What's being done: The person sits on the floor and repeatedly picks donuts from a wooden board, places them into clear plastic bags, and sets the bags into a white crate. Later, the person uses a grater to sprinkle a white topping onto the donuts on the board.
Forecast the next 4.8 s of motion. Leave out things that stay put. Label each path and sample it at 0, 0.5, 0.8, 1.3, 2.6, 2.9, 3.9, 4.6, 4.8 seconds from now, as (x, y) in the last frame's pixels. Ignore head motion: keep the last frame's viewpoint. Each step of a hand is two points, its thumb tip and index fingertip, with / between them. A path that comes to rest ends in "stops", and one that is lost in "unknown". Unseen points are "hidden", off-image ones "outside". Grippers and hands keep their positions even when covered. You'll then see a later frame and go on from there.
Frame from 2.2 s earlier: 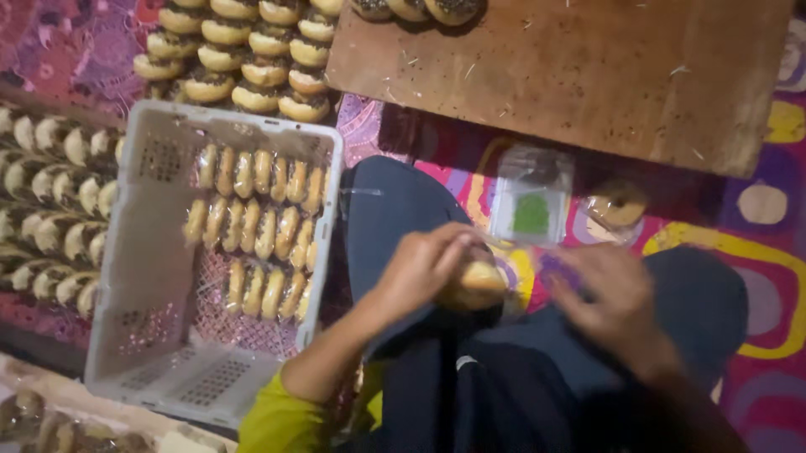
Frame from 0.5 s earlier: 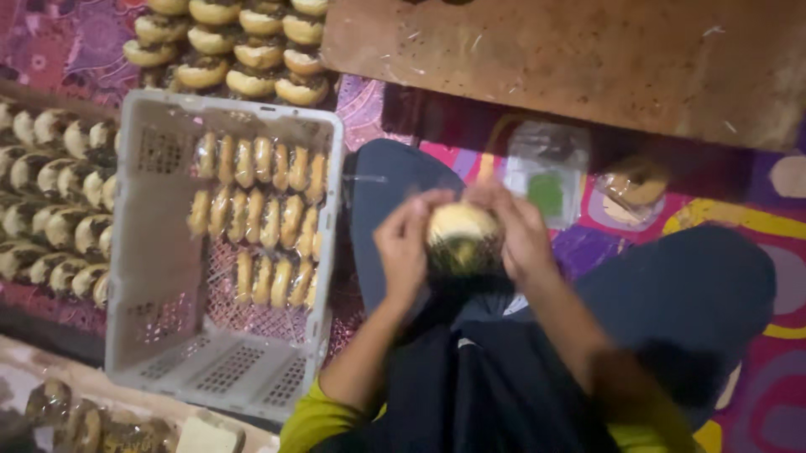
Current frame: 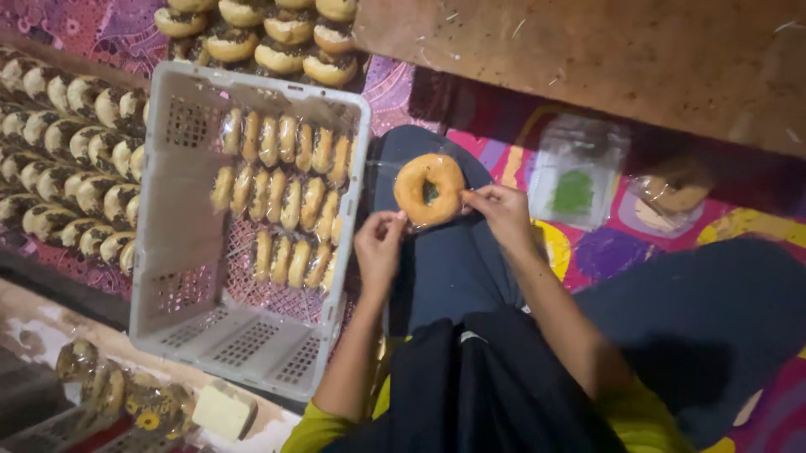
bagged sprinkle donut: (429, 190) (704, 169) (722, 177) stops
chocolate sprinkle donut: outside outside outside outside (635, 58) (622, 187) (620, 258) (561, 355) (572, 315)
clear plastic bag: hidden hidden (585, 178) (586, 167) (502, 113) (530, 139) (631, 241) (585, 300) (571, 318)
left hand: (402, 218)/(401, 215) (534, 199)/(534, 167) (543, 190)/(549, 148) (553, 158)/(532, 114) (460, 103)/(489, 87) (484, 112)/(520, 100) (581, 200)/(585, 182) (577, 336)/(591, 335) (558, 275)/(603, 267)
right hand: (466, 198)/(468, 195) (689, 170)/(719, 161) (601, 159)/(621, 156) (571, 175)/(579, 143) (573, 86)/(732, 54) (584, 216)/(756, 146) (674, 207)/(679, 190) (622, 315)/(643, 248) (553, 305)/(545, 262)

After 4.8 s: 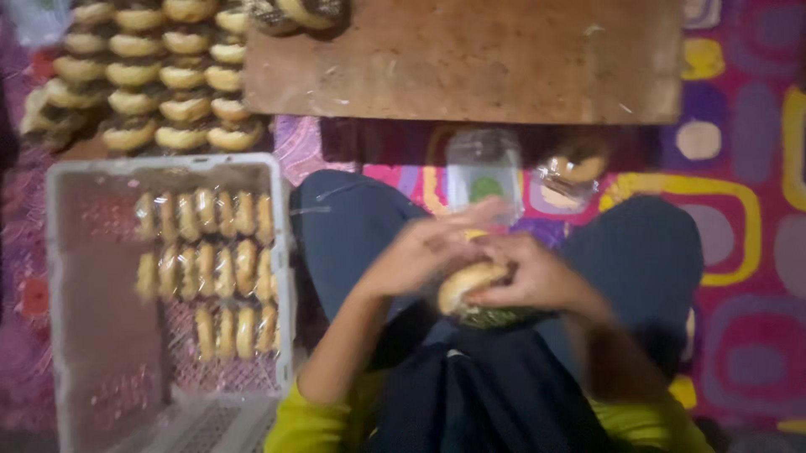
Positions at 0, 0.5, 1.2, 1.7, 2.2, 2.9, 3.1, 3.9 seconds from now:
chocolate sprinkle donut: (479, 293) (380, 212) (586, 180) (592, 179) stops
chocolate sprinkle donut: (315, 10) (315, 10) (315, 10) (315, 10) (315, 10) (315, 10) (480, 76) (465, 188)
clear plastic bag: (479, 296) (377, 212) (579, 185) (590, 185) stops
clear plastic bag: hidden hidden (494, 203) (496, 212) (337, 192) (349, 188) (388, 173) (475, 197)
left hand: (459, 260)/(497, 248) (357, 248)/(356, 247) (477, 221)/(473, 198) (478, 215)/(468, 176) (318, 184)/(332, 169) (326, 179)/(347, 163) (364, 161)/(387, 142) (462, 183)/(475, 173)
right hand: (481, 302)/(468, 266) (427, 226)/(423, 223) (595, 172)/(626, 161) (482, 204)/(493, 201) (395, 129)/(398, 95) (477, 137)/(544, 61) (466, 124)/(540, 28) (495, 229)/(559, 157)

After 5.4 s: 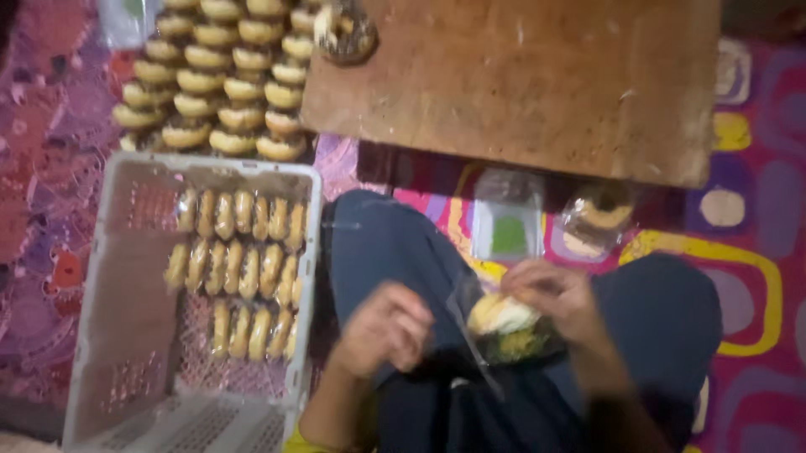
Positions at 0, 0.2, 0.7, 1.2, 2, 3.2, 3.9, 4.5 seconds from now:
chocolate sprinkle donut: (509, 327) (491, 323) (495, 313) (484, 310) (441, 329) (601, 217) hidden hidden
clear plastic bag: (501, 327) (489, 319) (496, 309) (483, 302) (442, 324) (594, 224) hidden hidden
stack of bagged donuts: hidden hidden hidden hidden hidden (596, 225) (227, 336) (178, 333)
left hand: (401, 323)/(416, 294) (412, 287)/(407, 246) (375, 262)/(378, 245) (428, 262)/(437, 268) (399, 309)/(403, 300) (579, 207)/(583, 213) (268, 359)/(177, 317) (191, 314)/(133, 315)
right hand: (515, 296)/(509, 289) (511, 290)/(508, 284) (515, 285)/(510, 284) (500, 284)/(494, 280) (472, 262)/(456, 263) (619, 215)/(623, 213) (528, 262)/(517, 235) (594, 218)/(584, 209)

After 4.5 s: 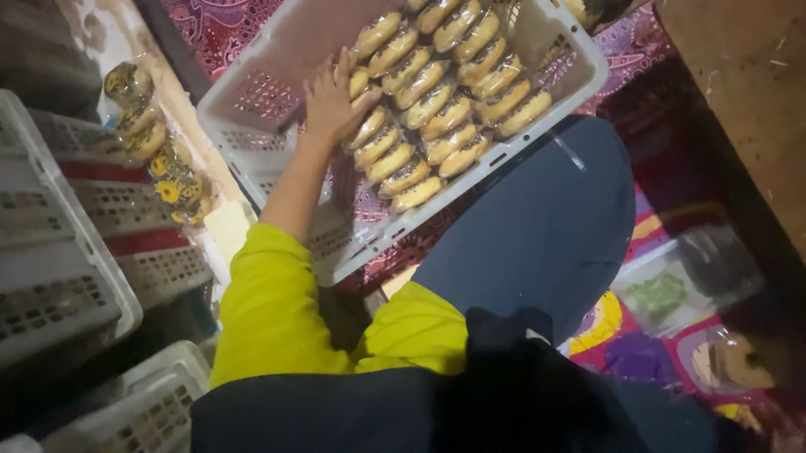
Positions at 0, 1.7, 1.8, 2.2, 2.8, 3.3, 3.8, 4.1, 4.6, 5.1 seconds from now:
wooden board: (749, 101) outside outside outside outside outside stops
right hand: outside/(804, 389) outside outside outside outside (615, 121)/(612, 115) (595, 87)/(581, 92) (590, 92)/(582, 92) (627, 50)/(621, 42) (620, 29)/(617, 16)

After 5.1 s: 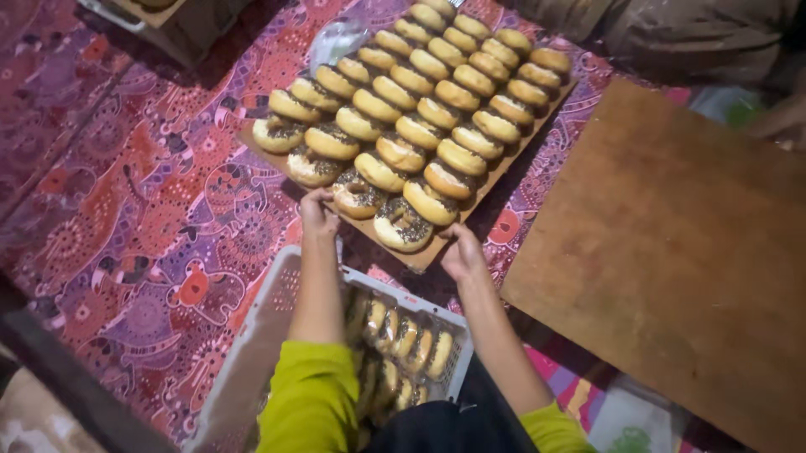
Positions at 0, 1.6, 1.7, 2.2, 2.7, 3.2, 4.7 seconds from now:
wooden tray full of donuts: (416, 126) (784, 411) outside outside outside outside outside
left hand: (329, 193)/(329, 187) (463, 364)/(469, 360) (495, 364)/(513, 342) (609, 150)/(609, 169) (499, 254)/(506, 230) (463, 254)/(471, 231) (463, 246)/(492, 212)
right hand: (445, 229)/(438, 219) outside outside (638, 378)/(643, 348) outside outside outside

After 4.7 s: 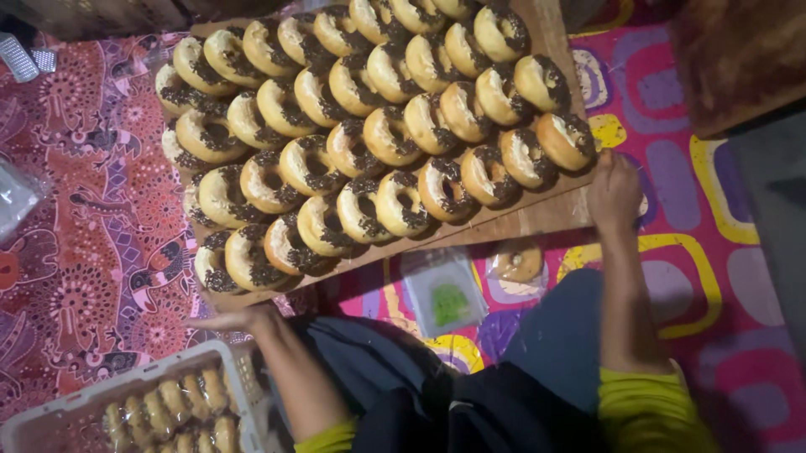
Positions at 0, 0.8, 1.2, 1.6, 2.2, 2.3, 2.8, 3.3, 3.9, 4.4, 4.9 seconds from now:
wooden tray full of donuts: (371, 138) (381, 133) (378, 138) (395, 144) (381, 126) (381, 135) (389, 137) (372, 157) (441, 143) stops
left hand: (182, 324)/(193, 270) (157, 256)/(199, 264) (140, 260)/(191, 257) (160, 261)/(205, 256) (175, 210)/(191, 227) (178, 212)/(195, 230) (207, 241)/(212, 236) (200, 260)/(202, 255) (427, 375)/(403, 342) (393, 397)/(370, 365) (504, 421)/(482, 343)
right hand: (608, 152)/(604, 159) (607, 144)/(608, 171) (617, 134)/(603, 168) (627, 168)/(609, 175) (598, 194)/(594, 200) (596, 189)/(594, 194) (604, 194)/(598, 196) (592, 171)/(591, 169) (766, 329)/outside outside (547, 334)/(543, 304)

